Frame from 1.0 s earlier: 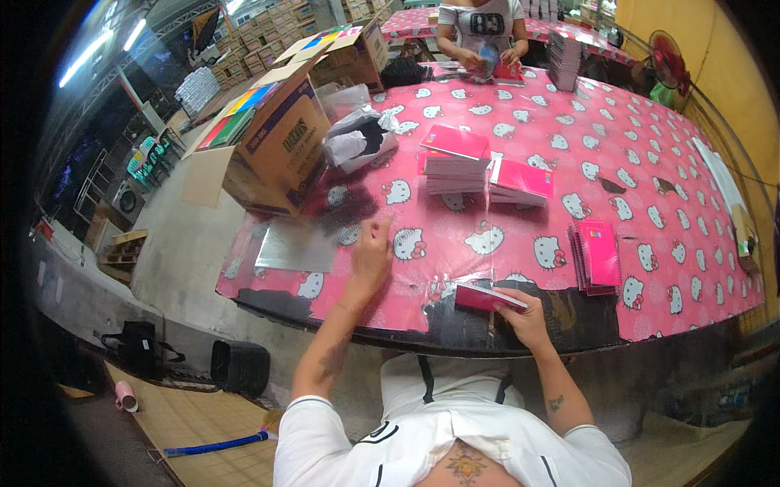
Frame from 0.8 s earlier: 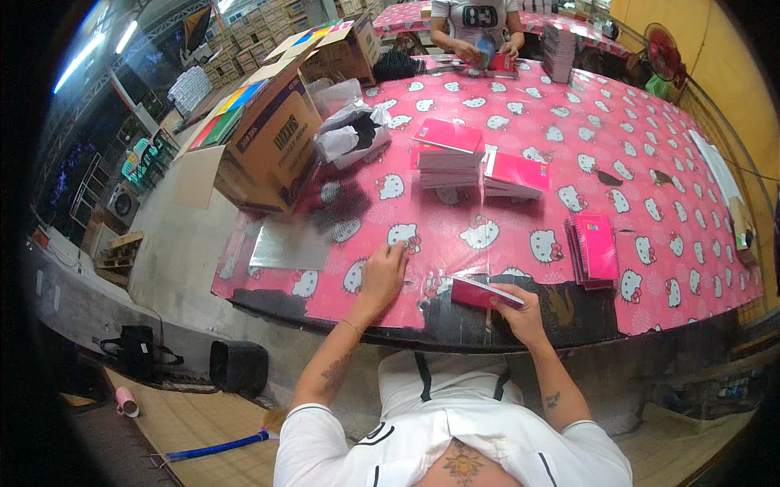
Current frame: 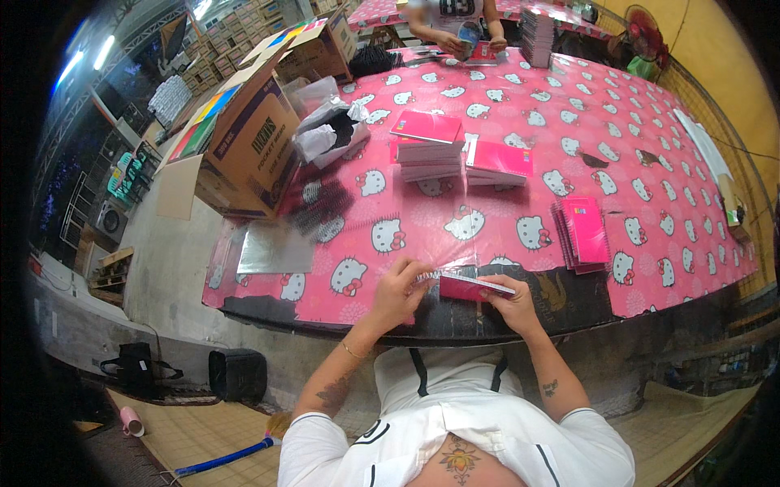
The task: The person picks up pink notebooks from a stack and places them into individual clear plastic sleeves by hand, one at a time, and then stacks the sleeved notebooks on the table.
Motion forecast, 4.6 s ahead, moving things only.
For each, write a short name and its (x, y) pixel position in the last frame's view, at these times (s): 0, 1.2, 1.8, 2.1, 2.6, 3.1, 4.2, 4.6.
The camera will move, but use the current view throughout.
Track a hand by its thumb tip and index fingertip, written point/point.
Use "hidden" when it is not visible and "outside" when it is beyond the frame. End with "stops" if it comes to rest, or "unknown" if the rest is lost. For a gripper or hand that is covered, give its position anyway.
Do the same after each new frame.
pink notebook: (473, 289) (478, 277) (477, 284) (475, 283) (477, 287) (482, 289) (476, 291) (500, 279)
spiral binding coil: (427, 276) (422, 280) (435, 273) (448, 277) (469, 282) (488, 287) hidden hidden
left hand: (433, 281)/(432, 266) (474, 305)/(455, 259) (479, 318)/(469, 280) (473, 312)/(466, 274) (486, 313)/(475, 266) (485, 302)/(482, 276) (476, 301)/(480, 287) (490, 285)/(503, 268)
right hand: (482, 292)/(478, 280) (482, 284)/(481, 269) (474, 290)/(472, 273) (471, 295)/(466, 280) (471, 300)/(466, 281) (470, 299)/(467, 281) (487, 289)/(496, 284) (518, 302)/(513, 272)

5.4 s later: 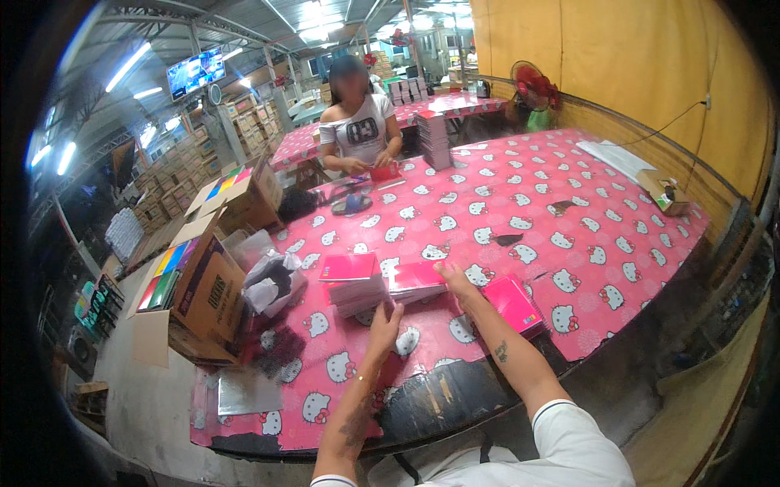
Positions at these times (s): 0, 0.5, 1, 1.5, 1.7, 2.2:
short stack of pink notebooks: (416, 282) (424, 283) (389, 327) stops
pink notebook: (414, 275) (424, 276) (389, 320) (389, 319) (391, 318) (428, 384)
left hand: (397, 305)/(390, 302) (404, 288)/(407, 296) (369, 333)/(368, 339) (388, 345)/(386, 330) (386, 345)/(388, 329) (411, 396)/(410, 379)
right hand: (436, 263)/(450, 261) (433, 279)/(439, 274) (399, 322)/(416, 308) (426, 351)/(436, 324) (435, 366)/(442, 338) (430, 389)/(433, 369)

